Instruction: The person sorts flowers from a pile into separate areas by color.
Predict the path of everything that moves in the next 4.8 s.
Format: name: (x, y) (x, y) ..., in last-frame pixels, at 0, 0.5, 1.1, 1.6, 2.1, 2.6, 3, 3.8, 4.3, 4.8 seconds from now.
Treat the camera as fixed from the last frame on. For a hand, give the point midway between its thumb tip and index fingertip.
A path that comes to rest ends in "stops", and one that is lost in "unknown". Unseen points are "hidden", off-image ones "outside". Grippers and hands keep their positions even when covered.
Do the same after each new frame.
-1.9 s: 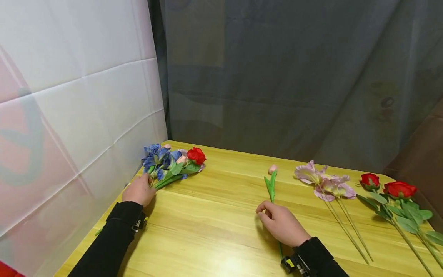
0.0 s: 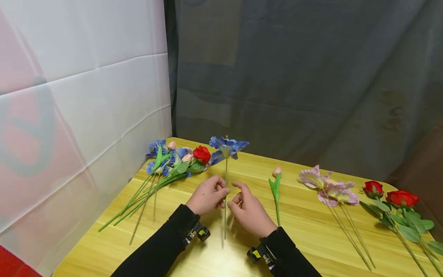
blue iris: (227, 151) (240, 161) (242, 172) stops
pink tulip: (158, 164) (158, 164) (158, 164) (158, 164) (158, 164) (161, 164) (161, 161) (221, 161) (258, 171) (277, 186)
left hand: (232, 190) (243, 195) (235, 195) (222, 192) (165, 179) (142, 190) (147, 185) (215, 193) (255, 205) (256, 208)
right hand: (236, 193) (242, 192) (247, 194) (244, 195) (245, 198) (246, 199) (247, 201) (236, 198) (254, 195) (275, 203)

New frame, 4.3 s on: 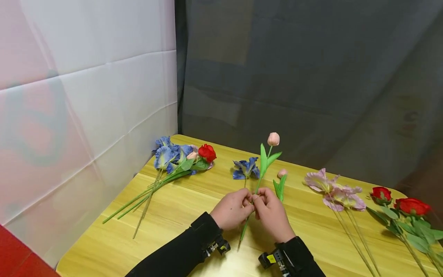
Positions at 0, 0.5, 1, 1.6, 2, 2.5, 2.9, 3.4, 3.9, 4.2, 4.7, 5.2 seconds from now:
pink tulip: (262, 172) (282, 188) (287, 200) stops
blue iris: (164, 159) (164, 159) (164, 159) (164, 159) (164, 159) (164, 159) (164, 159) (164, 159) (166, 157) (168, 147) (208, 146) (238, 156)
left hand: (259, 205) (260, 209) (249, 206) (236, 199) (214, 188) (174, 178) (158, 187) (155, 188) (153, 187) (160, 181) (202, 187) (238, 192)
right hand: (258, 196) (279, 205) (289, 217) (285, 211) (273, 209) (264, 209) (261, 211) (262, 212) (261, 215) (260, 216) (251, 210) (239, 197)

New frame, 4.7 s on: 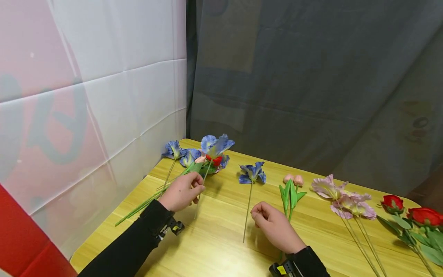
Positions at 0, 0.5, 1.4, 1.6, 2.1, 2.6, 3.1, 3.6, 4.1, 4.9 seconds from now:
blue iris: (215, 149) (244, 159) (245, 170) (241, 172) (235, 171) stops
red rose: (215, 161) (215, 161) (215, 161) (215, 161) (215, 161) (215, 161) (215, 161) (215, 161) (214, 158) (206, 123)
left hand: (209, 188) (244, 195) (247, 201) (246, 202) (242, 201) (226, 192) (194, 183) (175, 188) (172, 186) (187, 177)
right hand: (257, 213) (244, 200) (250, 201) (247, 201) (251, 198) (247, 199) (245, 202) (249, 205) stops

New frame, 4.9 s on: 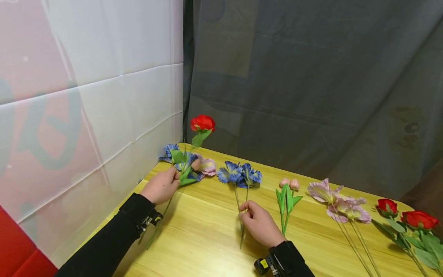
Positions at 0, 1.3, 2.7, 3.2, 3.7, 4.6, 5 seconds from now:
red rose: (202, 126) (231, 136) hidden hidden (413, 202) stops
left hand: (183, 181) (236, 205) (221, 203) (219, 203) (219, 204) (198, 197) (175, 188)
right hand: (244, 211) (234, 208) unknown

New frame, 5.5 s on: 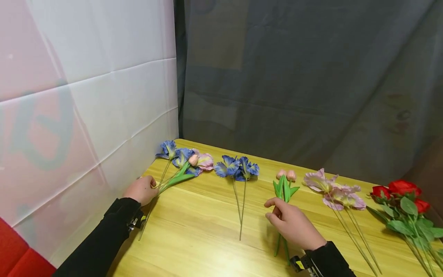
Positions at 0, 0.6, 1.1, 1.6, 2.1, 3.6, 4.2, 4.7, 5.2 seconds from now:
blue iris: (167, 152) (167, 152) (171, 140) (188, 126) (239, 132) (239, 158) stops
left hand: (160, 190) (155, 192) (160, 185) (178, 183) (224, 194) (231, 202) (213, 194) (185, 185) (167, 189)
right hand: (270, 211) (273, 213) (273, 214) (261, 211) (238, 198) (247, 195) (244, 205) (242, 210) (235, 216)

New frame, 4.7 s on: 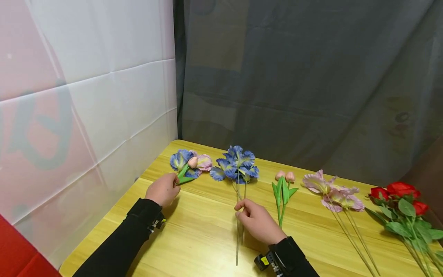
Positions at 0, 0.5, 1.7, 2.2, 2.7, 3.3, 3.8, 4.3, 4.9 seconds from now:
pink iris: (204, 162) (204, 162) (189, 140) (222, 143) (254, 146) (266, 153) (333, 165) (321, 183) (318, 183)
left hand: (184, 186) (166, 190) (162, 185) (199, 197) (237, 209) (250, 216) (245, 217) (241, 216) (238, 213)
right hand: (241, 211) (233, 218) (232, 220) (231, 213) (242, 204) (259, 211) (347, 219) (358, 234) (340, 221)

